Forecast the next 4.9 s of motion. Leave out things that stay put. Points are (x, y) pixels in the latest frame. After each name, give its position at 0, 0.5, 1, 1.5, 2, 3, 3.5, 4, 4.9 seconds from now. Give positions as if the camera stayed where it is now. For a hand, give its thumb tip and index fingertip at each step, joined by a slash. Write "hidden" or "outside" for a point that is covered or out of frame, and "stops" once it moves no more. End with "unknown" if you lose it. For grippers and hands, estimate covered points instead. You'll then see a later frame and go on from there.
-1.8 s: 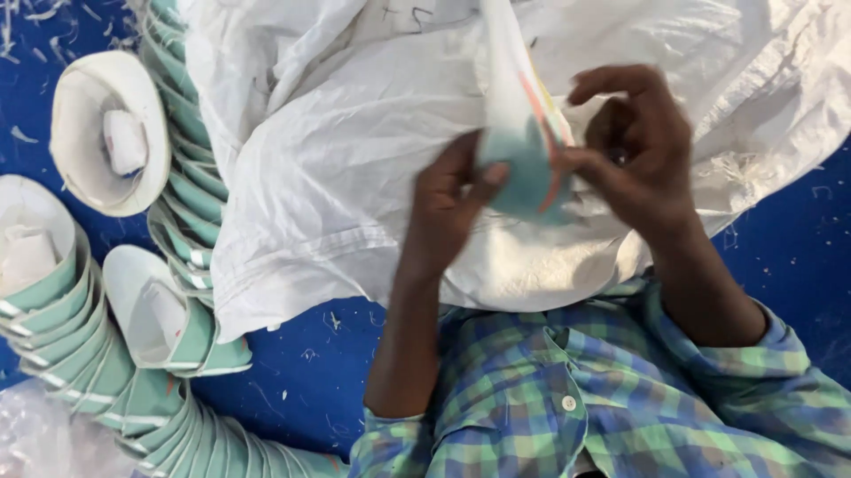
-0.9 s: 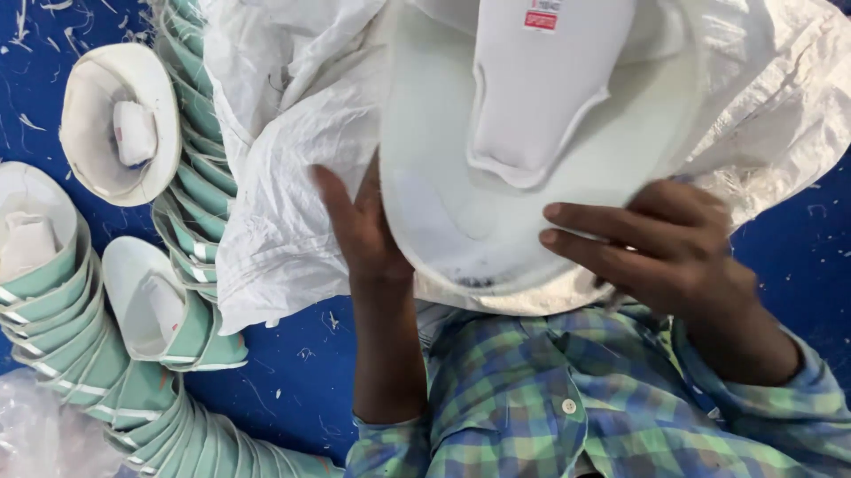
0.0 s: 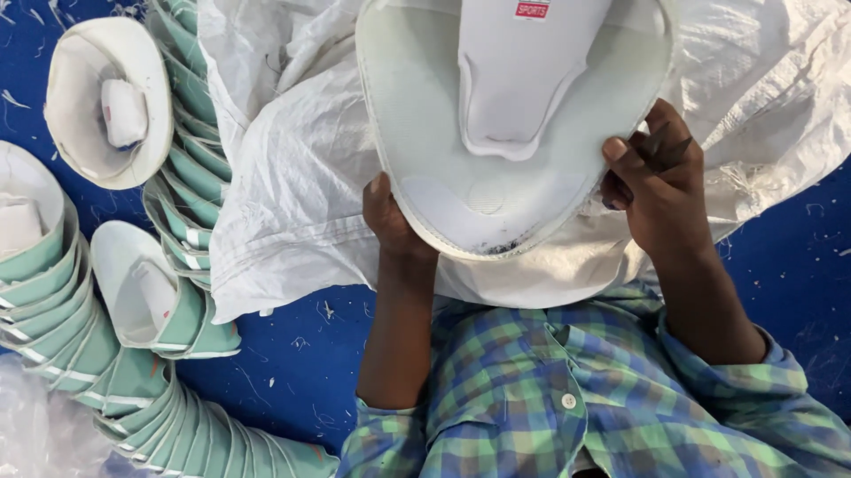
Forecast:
mint and white shoe upper: (512, 113) (484, 130) (479, 123) (480, 120) (512, 95) hidden hidden hidden hidden
small dark thread snips: (625, 170) (628, 171) (619, 167) (642, 163) (682, 141) hidden hidden hidden hidden
left hand: (406, 184)/(414, 145) (394, 179)/(427, 110) (395, 188)/(444, 107) (397, 178)/(456, 110) (471, 190)/(477, 165) (431, 95)/(416, 48) (432, 104)/(434, 63) (430, 122)/(437, 86) (446, 122)/(454, 85)
right hand: (615, 140)/(620, 118) (583, 164)/(588, 121) (584, 159)/(588, 116) (594, 154)/(598, 115) (672, 111)/(637, 83) (727, 99)/(713, 58) (666, 203)/(678, 174) (674, 199)/(674, 169) (749, 123)/(777, 74)

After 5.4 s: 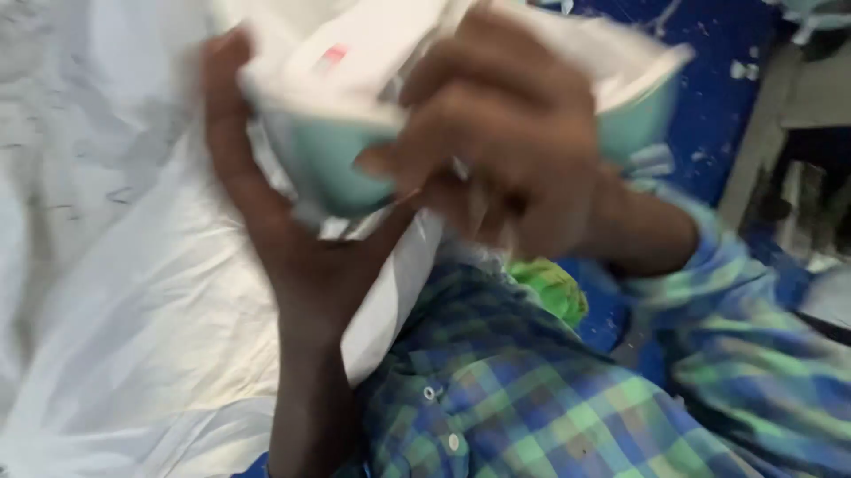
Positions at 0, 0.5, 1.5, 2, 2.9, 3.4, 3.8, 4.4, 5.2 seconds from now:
mint and white shoe upper: (366, 113) (341, 42) (275, 255) (252, 301) (347, 246) (376, 205) (366, 209) stops
mint and white shoe upper: (612, 86) (335, 49) stops
small dark thread snips: hidden (706, 66) hidden hidden hidden (453, 225) (405, 230) (406, 232) (391, 238)
left hand: (467, 238)/(272, 86) (309, 107)/(232, 59) (237, 335)/(218, 320) (176, 433)/(161, 401) (223, 209)/(132, 192) (324, 171)/(300, 139) (378, 245)/(371, 233) (365, 259)/(360, 255) (382, 256)/(374, 256)
right hand: (402, 174)/(393, 147) (679, 60)/(667, 58) (361, 172)/(334, 137) (317, 166)/(296, 142) (469, 254)/(480, 248) (452, 256)/(440, 202) (420, 244)/(401, 217) (419, 243)/(403, 225) (405, 247)/(392, 236)

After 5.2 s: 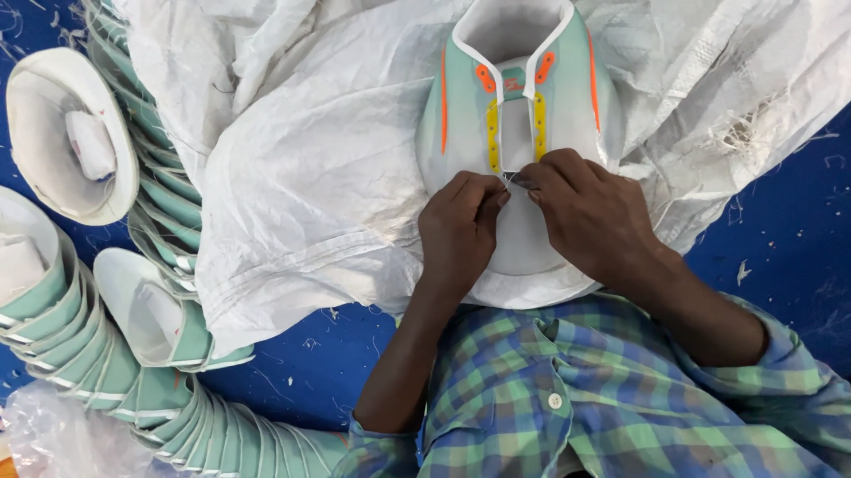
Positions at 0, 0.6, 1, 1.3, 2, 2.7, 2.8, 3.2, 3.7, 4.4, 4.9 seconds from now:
mint and white shoe upper: (516, 139) (516, 137) (522, 129) (515, 130) (496, 110) outside (522, 89) (493, 149) (485, 130) (496, 134) (488, 124)
small dark thread snips: (524, 179) (522, 178) (529, 183) (526, 184) (587, 210) hidden hidden hidden (569, 146) (510, 166) (505, 168)
left hand: (504, 193)/(496, 189) (486, 203)/(486, 195) (485, 127)/(460, 94) (473, 148)/(465, 141) (474, 90)/(400, 13) (438, 176)/(396, 95) (446, 188)/(448, 135) (472, 222)/(424, 173) (507, 149)/(501, 139) (492, 135)/(488, 135) (213, 155)/(208, 146)
right hand: (533, 195)/(527, 177) (536, 197)/(529, 176) (542, 203)/(534, 172) (540, 208)/(532, 172) (560, 238)/(574, 193) (543, 235)/(556, 173) (496, 269)/(494, 186) (603, 156)/(572, 119) (573, 158)/(560, 120) (514, 175)/(521, 159) (505, 191)/(509, 164)

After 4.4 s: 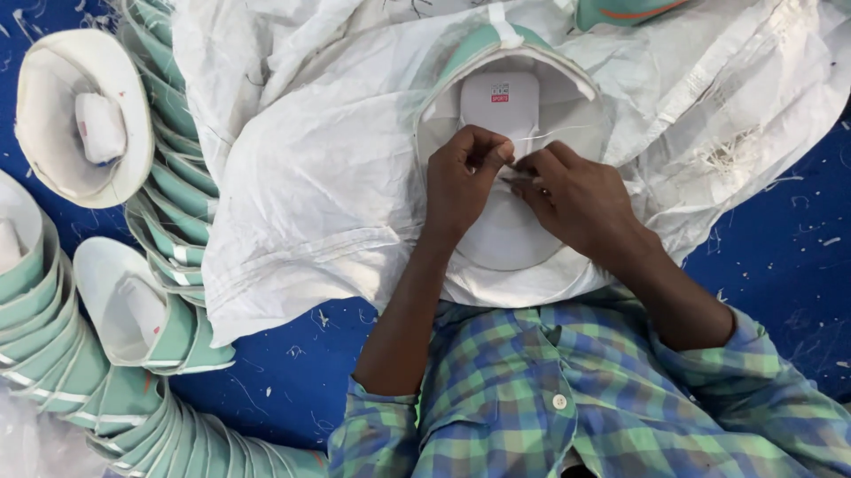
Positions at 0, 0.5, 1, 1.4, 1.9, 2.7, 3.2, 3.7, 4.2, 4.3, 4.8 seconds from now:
mint and white shoe upper: (512, 146) (506, 136) (509, 138) (509, 140) (509, 134) (519, 126) (502, 99) (488, 88) (512, 89) (531, 78) (571, 68)
small dark thread snips: (521, 178) (517, 179) (512, 186) (523, 184) (476, 125) (636, 155) (645, 148) (599, 119) (613, 133) (626, 151) (675, 152)
left hand: (509, 146)/(504, 147) (246, 126)/(242, 116) (476, 117)/(462, 79) (459, 124)/(459, 123) (454, 130)/(446, 127) (382, 79)/(297, 36) (388, 109)/(368, 68) (397, 125)/(432, 98) (396, 128)/(455, 90) (418, 119)/(445, 83) (435, 159)/(442, 102)
right hand: (524, 187)/(533, 173) (515, 201)/(521, 176) (514, 205)/(521, 180) (514, 199)/(519, 173) (481, 144)/(484, 115) (587, 158)/(615, 120) (615, 156)/(614, 123) (572, 114)/(575, 96) (569, 145)/(585, 107) (596, 143)/(611, 119) (643, 133)/(665, 121)

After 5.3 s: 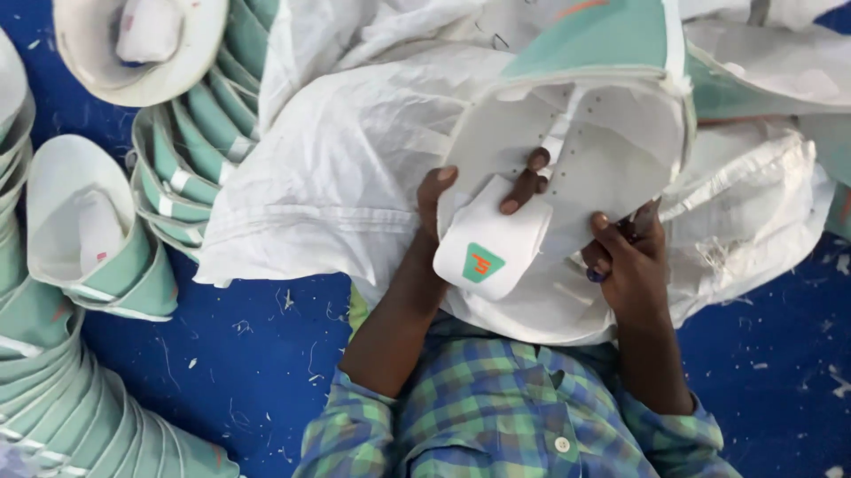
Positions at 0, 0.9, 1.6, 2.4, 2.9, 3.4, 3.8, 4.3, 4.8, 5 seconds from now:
mint and white shoe upper: (565, 153) (552, 164) (595, 83) (597, 156) (591, 246) (602, 243) (589, 222) (596, 237) (572, 192) (568, 148)
small dark thread snips: (628, 232) (637, 232) (644, 243) (675, 235) (787, 247) outside (831, 269) (746, 239) outside (844, 263)
left hand: (445, 166)/(490, 136) (481, 167)/(497, 134) (530, 136)/(554, 83) (502, 165)/(501, 124) (526, 246)/(527, 183) (545, 243)/(546, 184) (528, 227)/(518, 178) (537, 247)/(541, 184) (503, 203)/(499, 157) (476, 166)/(489, 133)
right hand: (595, 217)/(612, 202) (621, 215)/(648, 194) (669, 208)/(674, 182) (659, 219)/(661, 225) (743, 229)/(794, 192) (850, 246)/outside (807, 230)/(839, 217) (706, 203)/(718, 193) outside/(842, 223) (840, 239)/(835, 237)

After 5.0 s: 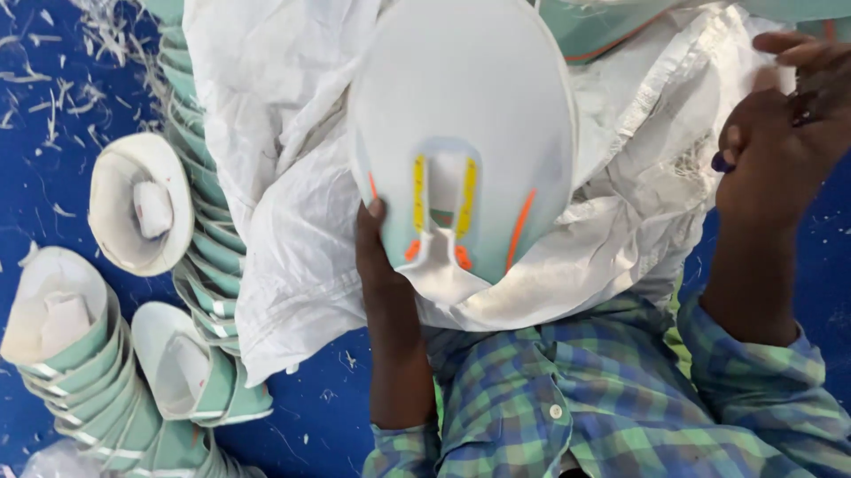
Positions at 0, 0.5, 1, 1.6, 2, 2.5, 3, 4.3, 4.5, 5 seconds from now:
mint and white shoe upper: (463, 146) (464, 150) (479, 170) (586, 165) hidden hidden hidden hidden hidden hidden
mint and white shoe upper: (612, 27) (612, 27) (612, 27) (612, 27) (612, 27) (620, 57) (552, 105) (520, 179) (522, 180) (530, 176)
mint and white shoe upper: outside outside outside outside outside outside (784, 30) (730, 24) stops
small dark thread snips: (804, 104) (566, 183) (580, 231) hidden hidden hidden hidden (611, 145) (612, 147) (620, 149)
left hand: (383, 206)/(398, 168) (380, 231)/(406, 187) (414, 217)/(410, 173) (375, 200)/(378, 168) (382, 194)/(385, 162) (500, 183)/(439, 128) (478, 164)/(459, 185) (438, 198)/(415, 155) (498, 185)/(510, 135) (520, 165)/(517, 160)
right hand: (784, 83)/(780, 82) (558, 157)/(542, 129) (518, 178)/(507, 179) (653, 171)/(649, 175) (805, 91)/(818, 79) (558, 158)/(555, 139) (635, 95)/(661, 49) (567, 153)/(576, 123) (572, 157)/(583, 127) (579, 158)/(593, 122)

